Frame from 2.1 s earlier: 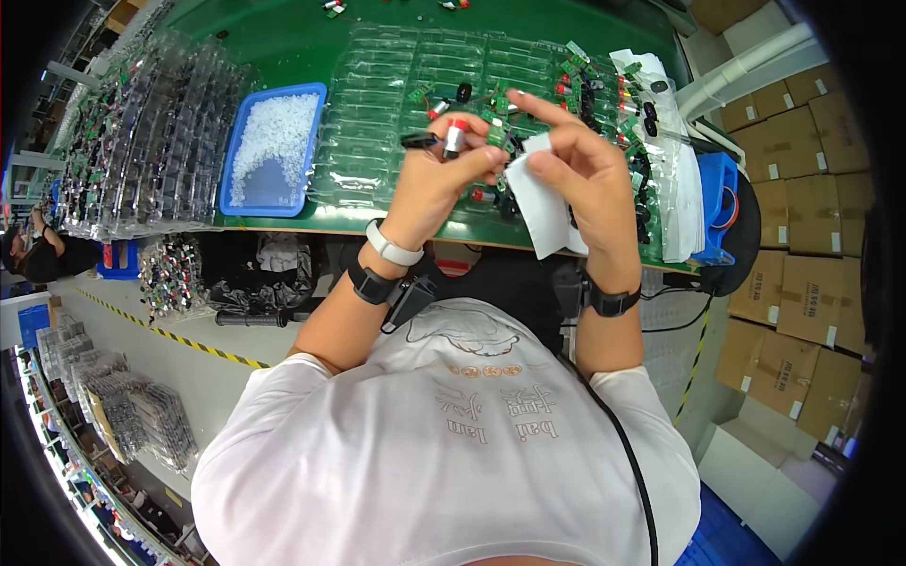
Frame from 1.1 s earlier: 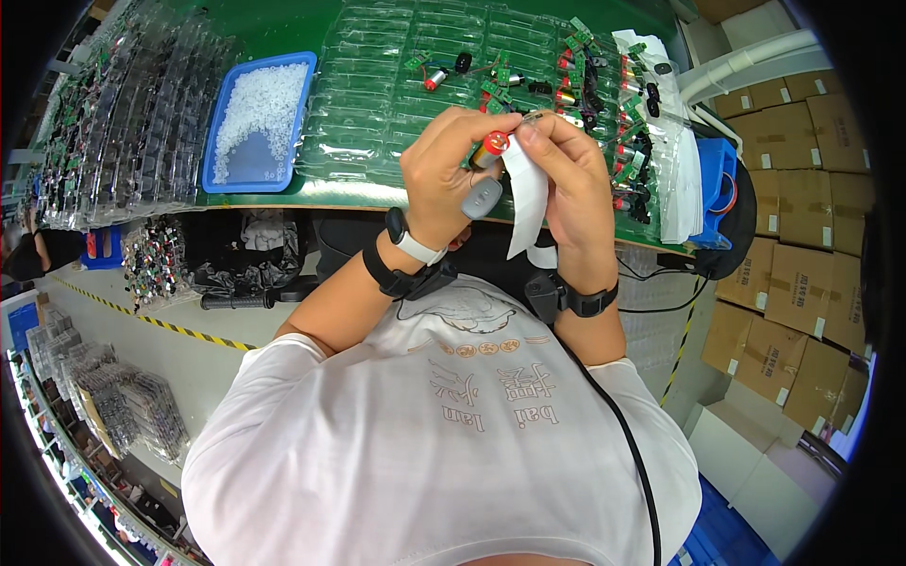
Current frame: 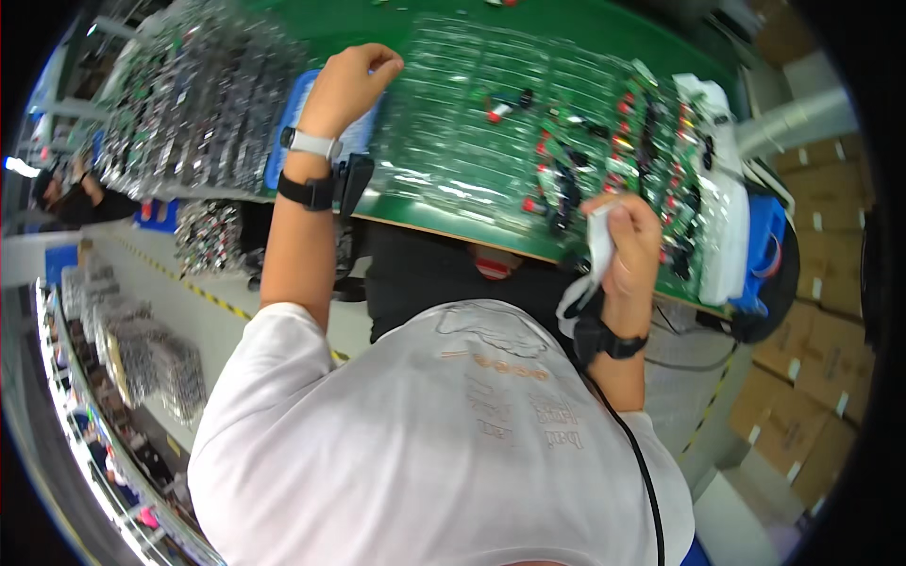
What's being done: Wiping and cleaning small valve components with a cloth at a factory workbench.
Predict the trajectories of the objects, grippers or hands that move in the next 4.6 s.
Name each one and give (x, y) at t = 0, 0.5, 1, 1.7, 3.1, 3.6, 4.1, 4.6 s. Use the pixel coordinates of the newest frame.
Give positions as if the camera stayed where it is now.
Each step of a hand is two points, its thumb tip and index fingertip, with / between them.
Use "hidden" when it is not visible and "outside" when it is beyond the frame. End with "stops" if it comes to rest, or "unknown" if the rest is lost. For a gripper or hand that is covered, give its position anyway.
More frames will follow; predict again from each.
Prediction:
long white strip: (597, 252) (577, 259) (562, 271) (531, 284) (615, 263) (608, 251) (624, 253) (581, 227)
red-capped component with wired circuit board: (500, 109) (500, 109) (500, 109) (500, 109) (500, 109) (499, 105) (403, 87) (497, 210)
left hand: (394, 68)/(392, 62) (325, 141)/(320, 138) (315, 137)/(311, 137) (511, 202)/(528, 195) (502, 9)/outside (481, 85)/(477, 69) (421, 67)/(432, 31) (521, 186)/(540, 163)
right hand: (624, 210)/(604, 215) (586, 219)/(575, 228) (561, 231)/(558, 240) (512, 255)/(514, 255) (629, 233)/(626, 226) (615, 227)/(614, 226) (636, 218)/(624, 219) (587, 191)/(584, 198)

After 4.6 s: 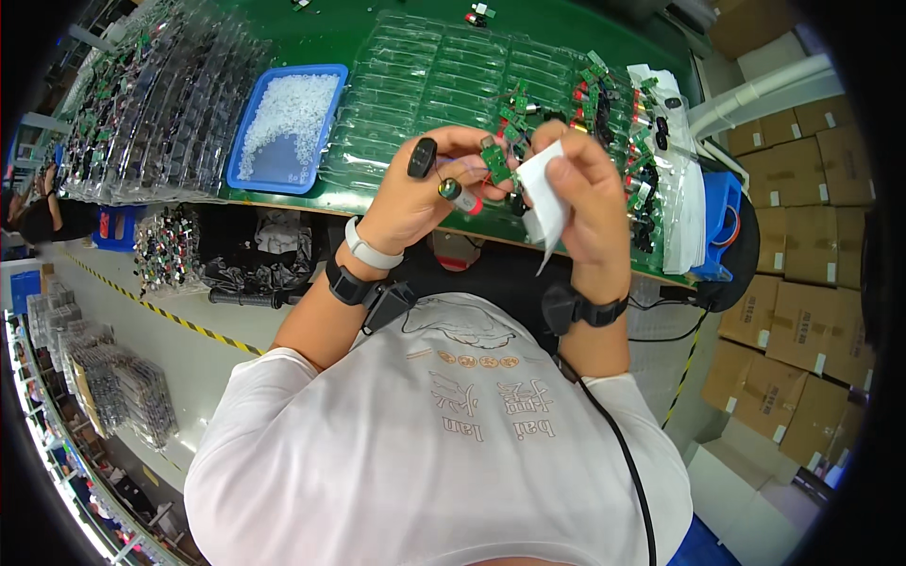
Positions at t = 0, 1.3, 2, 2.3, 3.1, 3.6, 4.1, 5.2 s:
long white strip: (545, 195) (546, 197) (522, 213) (515, 206) (486, 219) (480, 217) (478, 222) (596, 219)
red-capped component with wired circuit board: (463, 184) (498, 149) (487, 234) (495, 225) (463, 224) (460, 224) (461, 227) hidden
left hand: (483, 163)/(501, 140) (496, 127)/(499, 111) (476, 202)/(498, 212) (288, 160)/(283, 160) (336, 147)/(342, 146) (421, 153)/(442, 153) (425, 154)/(440, 147) (520, 82)/(527, 73)
right hand: (549, 160)/(545, 168) (568, 158)/(561, 163) (535, 198)/(523, 203) (526, 163)/(514, 173) (479, 181)/(476, 183) (467, 192)/(466, 186) (464, 196)/(466, 193) (607, 196)/(604, 189)

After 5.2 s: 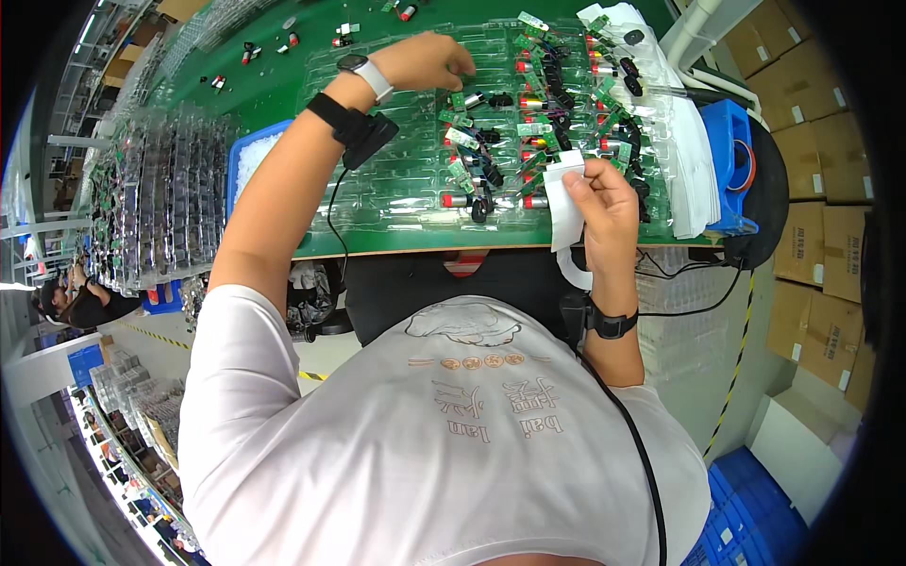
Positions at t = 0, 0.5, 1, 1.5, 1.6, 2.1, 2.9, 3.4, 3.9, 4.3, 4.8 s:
long white strip: (563, 205) (561, 202) (508, 216) (469, 229) (458, 222) (451, 213) (479, 228) (456, 255) (439, 270) (440, 284) (450, 259)
red-capped component with wired circuit board: (344, 34) (303, 12) (405, 143) (425, 169) (433, 174) (442, 179) (478, 198) hidden hidden hidden (438, 205)
left hand: (458, 76)/(464, 63) (318, 30)/(316, 10) (418, 164)/(412, 141) (443, 195)/(433, 162) (443, 194)/(433, 162) (429, 192)/(427, 161) (443, 232)/(471, 219) (263, 206)/(261, 201) (306, 206)/(310, 200) (404, 223)/(416, 208) (397, 199)/(402, 180)
right hand: (569, 176)/(566, 168) (564, 171)/(562, 167) (497, 177)/(498, 170) (469, 185)/(472, 192) (460, 186)/(466, 193) (449, 174)/(456, 184) (488, 174)/(470, 173) (442, 213)/(453, 216) (416, 243)/(429, 245) (417, 272)/(421, 268) (428, 231)/(433, 234)

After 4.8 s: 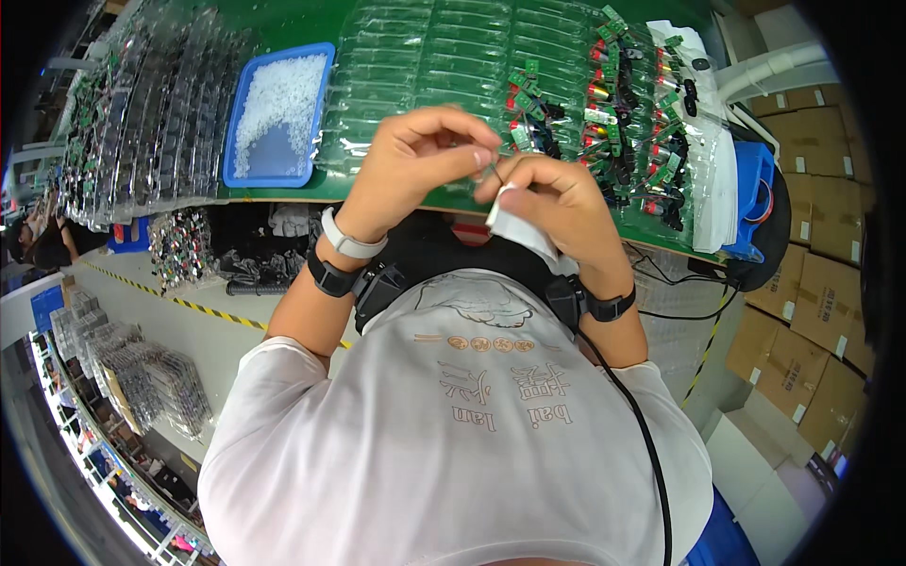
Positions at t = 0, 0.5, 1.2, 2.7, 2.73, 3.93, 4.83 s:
long white strip: (524, 231) (611, 228) (628, 228) (587, 250) (584, 259) (658, 259) (613, 202)
red-capped component with wired circuit board: (494, 170) (582, 109) hidden hidden hidden hidden hidden
red and gold component with wired circuit board: hidden hidden hidden (475, 185) (472, 191) (493, 213) (472, 107)
left hand: (485, 153)/(493, 134) (538, 24)/(543, 1) (537, 5)/outside (493, 155)/(527, 144) (491, 159)/(525, 148) (528, 197)/(556, 189) (473, 76)/(478, 70)
right hand: (507, 196)/(506, 200) (627, 188)/(613, 203) (634, 202)/(632, 189) (622, 224)/(610, 217) (618, 231)/(609, 225) (699, 200)/(693, 218) (625, 182)/(618, 168)

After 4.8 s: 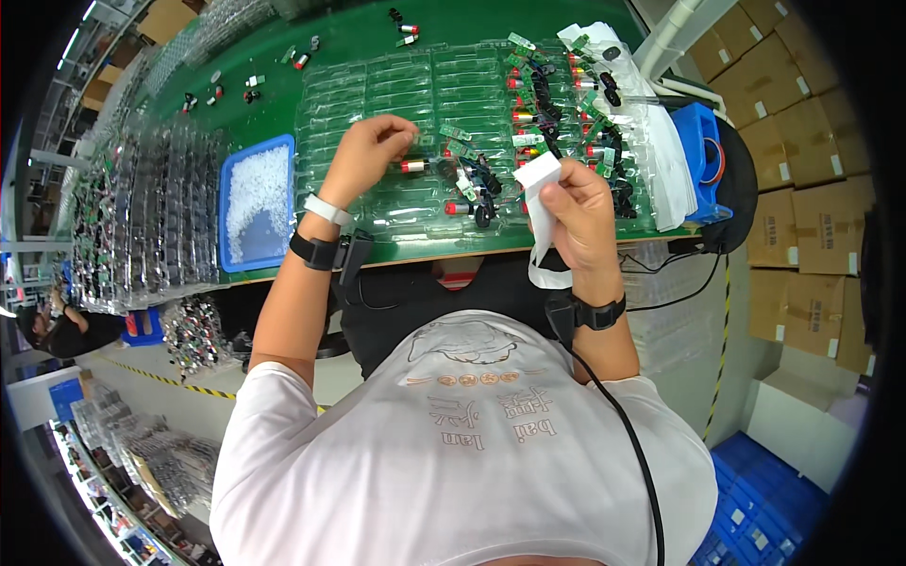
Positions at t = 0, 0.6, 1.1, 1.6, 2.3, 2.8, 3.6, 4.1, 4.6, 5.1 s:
long white strip: (539, 209) (535, 227) (547, 280) (543, 283) (546, 255) (487, 224) (536, 249) (561, 245) (555, 258) (506, 258)
red and gold component with wired circuit board: (415, 164) hidden hidden hidden hidden hidden hidden (414, 171) (382, 224) (473, 230)
short piece of white tape: hidden hidden hidden hidden (439, 174) (468, 147) (484, 196) (552, 176) (557, 176) (462, 167)
left hand: (409, 136)/(413, 129) (493, 209)/(515, 177) (488, 252)/(495, 232) (491, 262)/(491, 232) (451, 203)/(444, 185) (430, 197)/(465, 165) (446, 199)/(464, 194) (397, 148)/(400, 135) (386, 188)/(405, 165) (476, 226)/(484, 192)
right hand: (543, 188)/(538, 178) (527, 208)/(517, 203) (511, 232)/(485, 242) (509, 231)/(483, 244) (525, 204)/(505, 208) (509, 162)/(486, 140) (499, 199)/(499, 189) (565, 182)/(560, 175) (565, 171)/(555, 168) (476, 170)/(475, 172)

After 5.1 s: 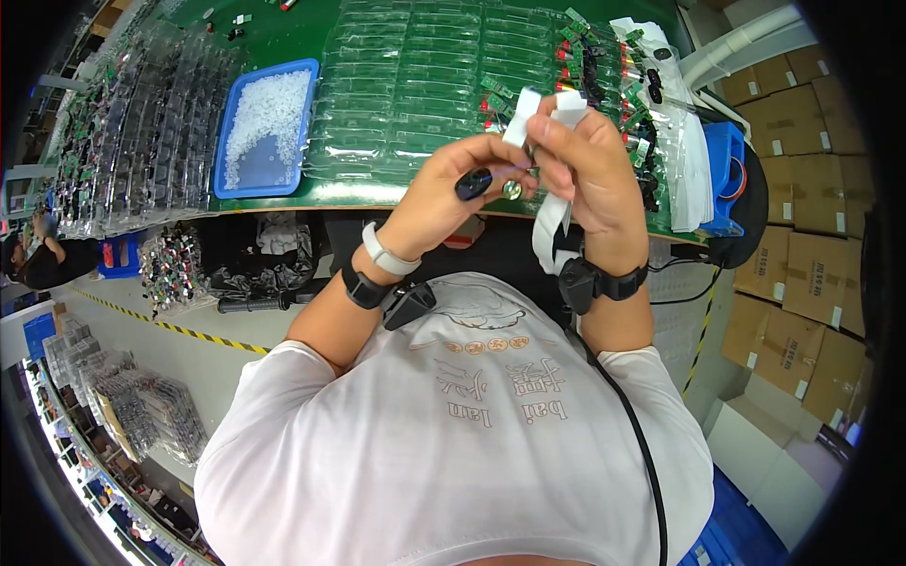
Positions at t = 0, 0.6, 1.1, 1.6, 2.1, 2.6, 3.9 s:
long white strip: (551, 219) (506, 206) (511, 182) (516, 175) (522, 167) (502, 211) (488, 217)
red and gold component with wired circuit board: (510, 185) (479, 157) (488, 148) (483, 142) (483, 126) (497, 171) (460, 184)
short piece of white tape: (522, 116) (494, 95) (501, 108) (512, 105) (553, 82) (540, 106) (463, 142)
left hand: (515, 182)/(528, 150) (480, 139)/(487, 121) (480, 126)/(484, 100) (497, 126)/(500, 103) (474, 95)/(479, 83) (456, 129)/(485, 126) (422, 114)/(436, 97)
right hand: (538, 122)/(533, 124) (508, 98)/(503, 98) (519, 112)/(509, 110) (525, 106)/(517, 103) (555, 96)/(548, 93) (542, 115)/(534, 112) (472, 149)/(474, 152)

